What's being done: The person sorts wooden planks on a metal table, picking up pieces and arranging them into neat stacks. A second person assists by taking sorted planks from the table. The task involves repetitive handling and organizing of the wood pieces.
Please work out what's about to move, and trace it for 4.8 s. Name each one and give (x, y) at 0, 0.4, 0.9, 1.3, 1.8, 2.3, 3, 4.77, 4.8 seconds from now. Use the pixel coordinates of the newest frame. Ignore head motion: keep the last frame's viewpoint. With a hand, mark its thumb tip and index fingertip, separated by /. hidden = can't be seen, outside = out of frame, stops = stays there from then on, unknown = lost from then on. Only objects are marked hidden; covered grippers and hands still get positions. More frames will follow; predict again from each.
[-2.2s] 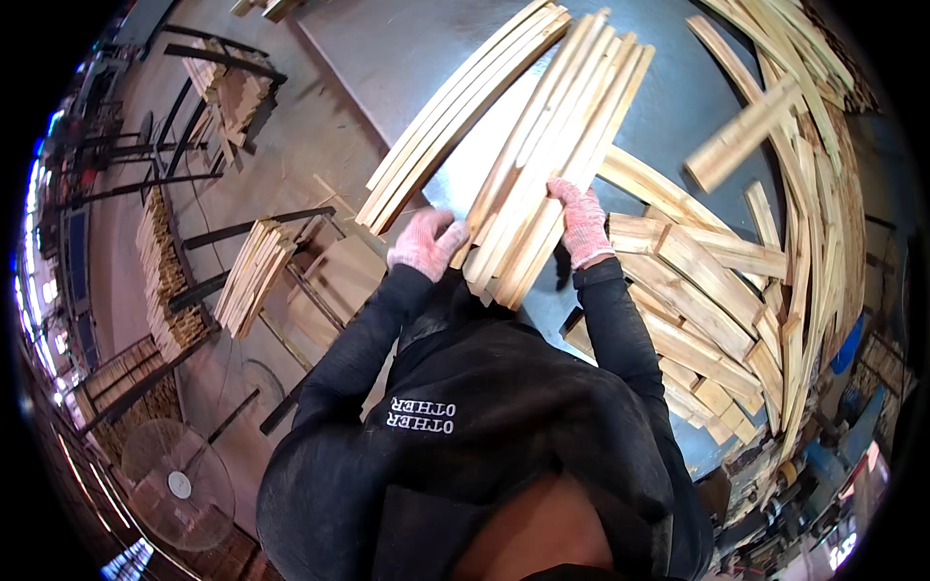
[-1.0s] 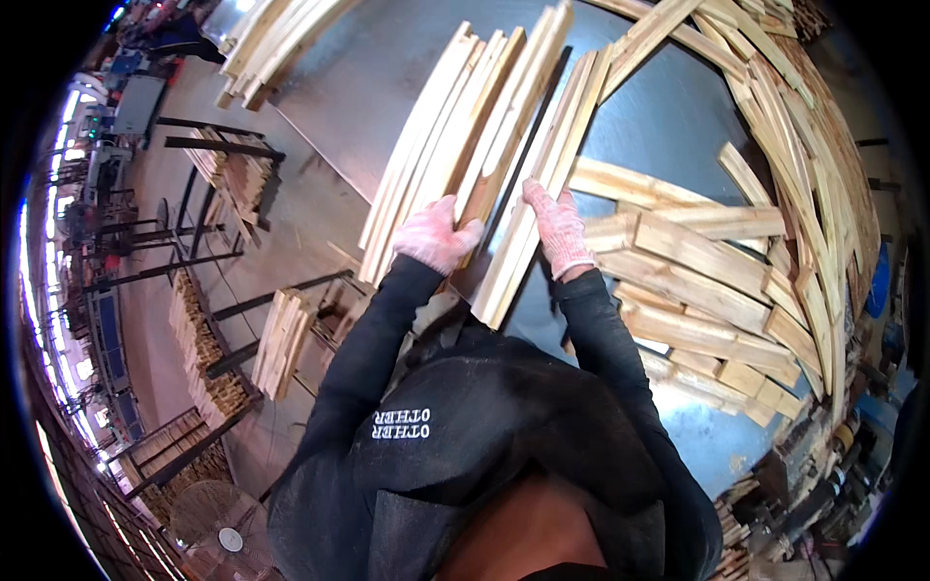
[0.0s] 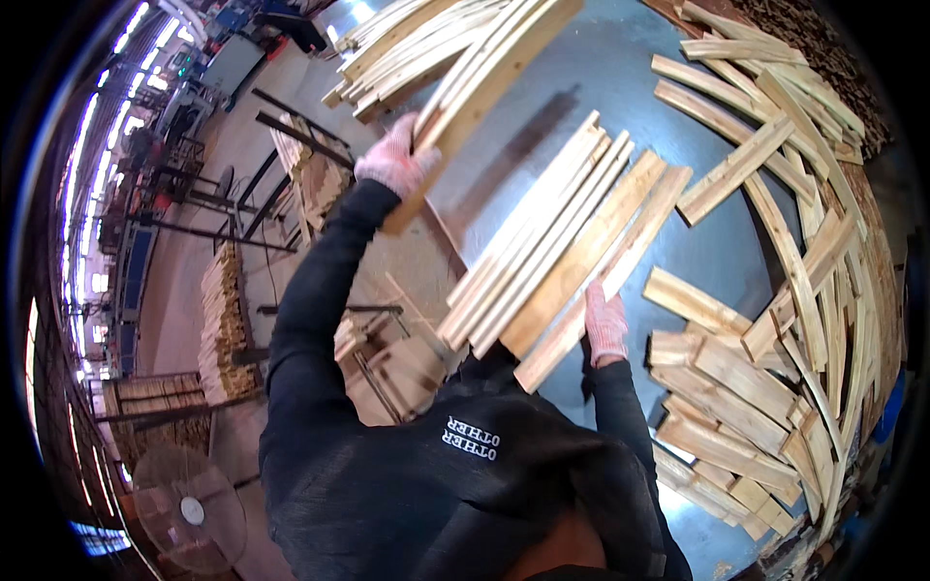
bundle of pale wooden planks: (535, 235) (535, 235) (535, 235) (530, 183) (530, 189) (526, 175) (499, 158) (444, 48) (444, 48)
small bunch of wooden planks: (472, 87) (414, 39) (393, 52) stops
wide brown-grained plank: (607, 276) (631, 262) (571, 230) (562, 215) (545, 194) (563, 217) (532, 161) (613, 24) (637, 23)
left hand: (434, 153)/(412, 119) (398, 60)/(389, 48) (475, 154)/(472, 138) (490, 220)/(480, 164) (509, 230)/(490, 167) (498, 226)/(491, 166) (475, 151)/(488, 147) (407, 98)/(412, 111) (415, 98)/(419, 111)
right hand: (594, 283)/(602, 289) (601, 298)/(617, 309) (567, 251)/(564, 252) (554, 233)/(551, 231) (532, 192)/(554, 221) (577, 215)/(590, 230) (520, 179)/(542, 176) (632, 22)/(653, 39) (664, 9)/(682, 32)

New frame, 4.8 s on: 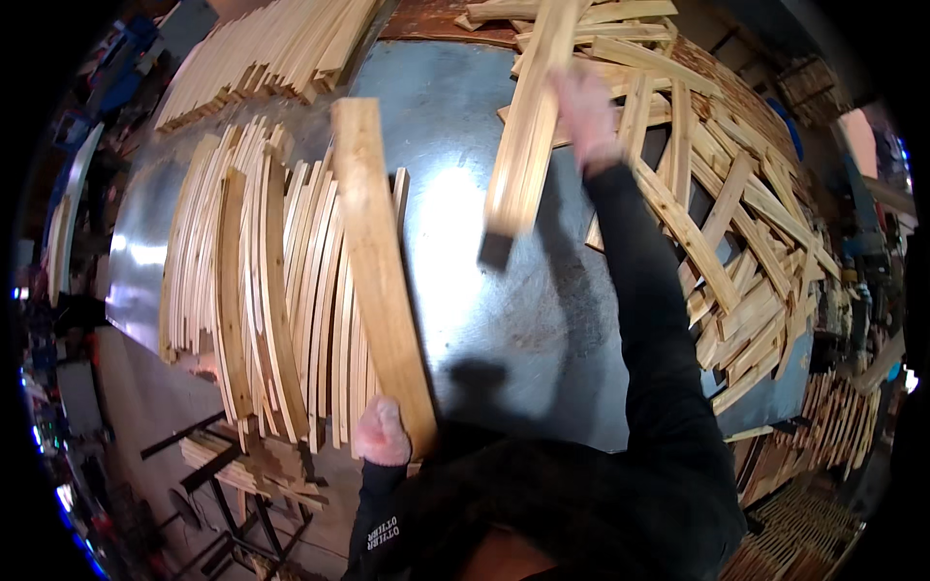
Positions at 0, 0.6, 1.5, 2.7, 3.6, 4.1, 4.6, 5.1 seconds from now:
wide brown-grained plank: (530, 116) (463, 304) (433, 313) (428, 282) (498, 350) (706, 389) (755, 485) (802, 469)
curved wooden plank: (378, 269) (250, 306) (211, 339) (249, 327) (289, 308) hidden hidden hidden
left hand: (384, 403)/(395, 406) (294, 370)/(280, 354) (293, 399)/(273, 379) (236, 354)/(210, 350) (343, 344)/(316, 296) (694, 367)/(678, 352) (731, 409)/(731, 391) (755, 449)/(755, 432)
right hand: (549, 75)/(562, 86) (463, 332)/(474, 282) (417, 310)/(452, 255) (271, 331)/(295, 293) (507, 388)/(497, 369) (630, 460)/(671, 436) (705, 488)/(708, 486) (774, 469)/(773, 460)

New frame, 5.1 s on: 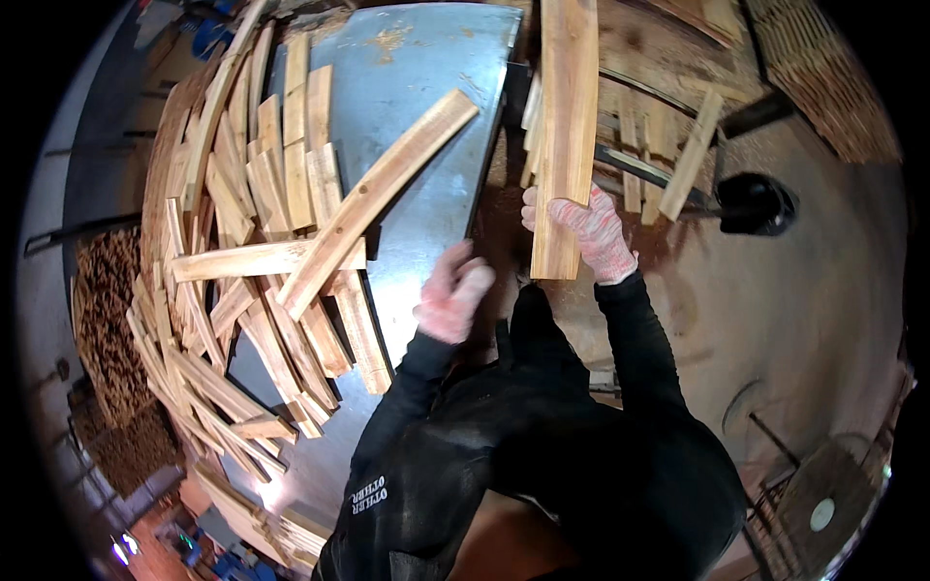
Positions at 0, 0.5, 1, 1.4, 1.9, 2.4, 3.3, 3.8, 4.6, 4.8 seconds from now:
wide brown-grained plank: (567, 123) (242, 264) (163, 435) hidden hidden hidden hidden hidden hidden hidden
pale knotted plank: hidden hidden (223, 464) (221, 443) (272, 496) (296, 500) (291, 480) (281, 500) (300, 522) (299, 523)
short knotted plank: hidden hidden (259, 428) (260, 429) (273, 456) (311, 469) (306, 449) (299, 468) (316, 490) (317, 492)
reddish wooden plank: hidden hidden (245, 386) (245, 386) (245, 386) (252, 400) (327, 474) (322, 495) (315, 486) (314, 488)
tan wooden plank: hidden hidden hidden (221, 384) (221, 384) (221, 384) (273, 445) (262, 400) stops
golden wooden plank: hidden hidden hidden (238, 423) (238, 423) (238, 423) (238, 423) (234, 409) (319, 485) (317, 484)
left hand: (481, 275)/(461, 248) (310, 265)/(317, 249) (293, 454)/(294, 446) (273, 444)/(262, 453) (311, 476)/(312, 454) (344, 476)/(347, 468) (350, 471)/(354, 457) (345, 490)/(347, 484) (357, 495)/(350, 514) (352, 497)/(349, 512)
right hand: (556, 204)/(544, 185) (408, 317)/(396, 287) (188, 410)/(185, 404) (300, 431)/(272, 409) (293, 466)/(300, 445) (276, 429)/(271, 406) (323, 475)/(291, 457) (264, 429)/(241, 404) (338, 485)/(325, 463) (284, 420)/(255, 394)

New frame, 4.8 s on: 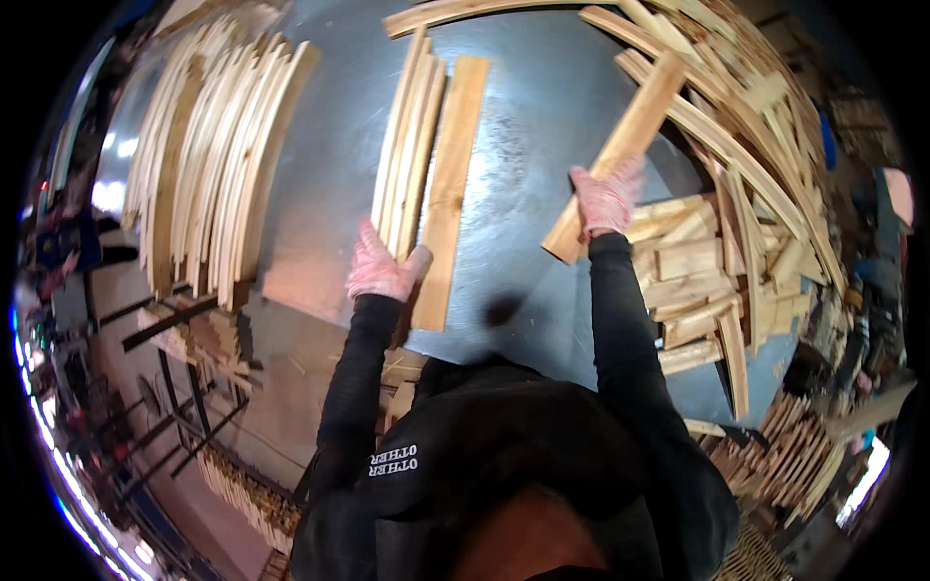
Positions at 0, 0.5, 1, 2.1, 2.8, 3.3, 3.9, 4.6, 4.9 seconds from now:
pale knotted plank: (397, 160) (407, 152) (416, 125) (371, 218) (358, 171) (304, 209) (300, 91) hidden hidden
tan wooden plank: (618, 157) (548, 181) (433, 157) hidden hidden hidden hidden hidden hidden
golden wooden plank: (450, 189) (456, 164) (425, 153) hidden hidden hidden hidden hidden hidden
orange-brown plank: hidden (689, 104) (629, 54) (509, 171) (407, 201) (363, 171) (339, 116) hidden hidden
brown streaked plank: hidden hidden hidden hidden hidden hidden (630, 59) (609, 79) (621, 108)
long yellowish plank: hidden hidden hidden hidden hidden hidden (702, 81) (702, 81) (686, 66)
left hand: (424, 252)/(361, 221) (441, 284)/(401, 230) (418, 278)/(363, 231) (371, 280)/(359, 268) (382, 289)/(379, 250) (322, 292)/(327, 315) (368, 132)/(336, 86) (452, 37)/outside (450, 43)/outside
right hand: (582, 172)/(642, 160) (546, 196)/(521, 196) (638, 73)/(664, 32) (496, 157)/(521, 162) (459, 205)/(452, 217) (360, 270)/(379, 214) (581, 65)/(600, 24) (639, 139)/(674, 110) (682, 145)/(708, 122)

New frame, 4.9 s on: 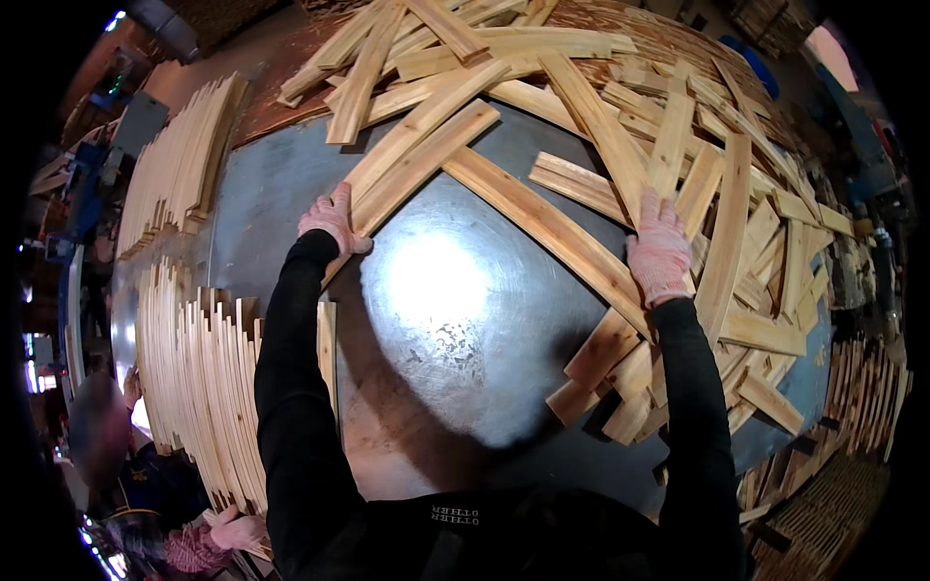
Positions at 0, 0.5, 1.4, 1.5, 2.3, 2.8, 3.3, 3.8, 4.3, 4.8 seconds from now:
pair of long curved planks: (407, 157) (409, 167) (461, 381) (456, 377) (407, 415) stops
long yellowish plank: (603, 138) (600, 158) hidden hidden (483, 363) (564, 198) (507, 224) (526, 347) (521, 348) (487, 358)
pale wooden plank: hidden hidden hidden hidden (718, 323) (718, 323) (718, 323) (664, 334) (580, 354) (531, 376)
curved knotted plank: hidden hidden hidden hidden hidden hidden hidden (682, 210) (682, 210) (579, 207)
left hand: (363, 246)/(340, 183) (339, 257)/(334, 203) (476, 415)/(453, 409) (470, 422)/(432, 406) (520, 435)/(516, 411) (282, 97)/(237, 110) (525, 340)/(520, 325) (547, 373)/(540, 360) (546, 388)/(527, 375) (523, 395)/(495, 374)
right hand: (636, 237)/(654, 193) (613, 284)/(642, 235) (463, 469)/(480, 425) (466, 460)/(487, 429) (520, 475)/(541, 430) (615, 302)/(618, 251) (544, 252)/(560, 224) (650, 228)/(675, 181) (520, 268)/(533, 223) (610, 263)/(628, 209)

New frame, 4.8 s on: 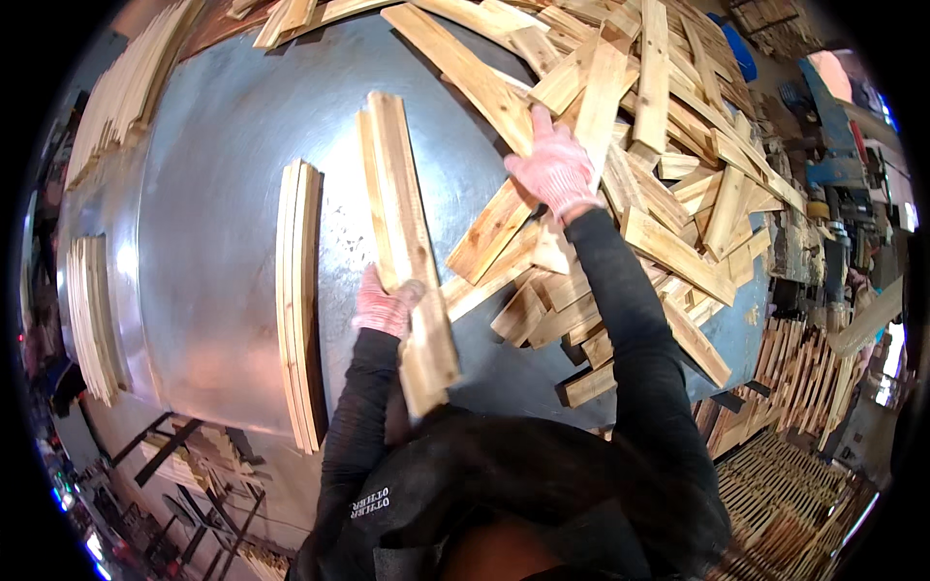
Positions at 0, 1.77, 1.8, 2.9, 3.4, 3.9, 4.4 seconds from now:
pair of long curved planks: (298, 302) (264, 287) (263, 288) stops
pale wooden plank: (411, 247) (263, 286) (262, 286) (275, 290) stops
curved knotted plank: (472, 80) (285, 274) (288, 273) (186, 315) (194, 360) stops
pair of flat wooden planks: hidden hidden hidden (470, 160) (467, 262) (401, 264) (383, 262)
light knotted plank: hidden hidden hidden hidden hidden (573, 142) (474, 116)
left hand: (415, 284)/(391, 262) (295, 341)/(247, 327) (298, 345)/(245, 328) (204, 364)/(190, 368) (453, 323)/(458, 299) (420, 295)/(410, 280) (406, 296)/(391, 289)
right hand: (517, 159)/(545, 113) (307, 339)/(313, 304) (311, 338)/(316, 304) (474, 201)/(511, 146) (480, 291)/(476, 274) (478, 229)/(490, 170) (512, 182)/(530, 140)

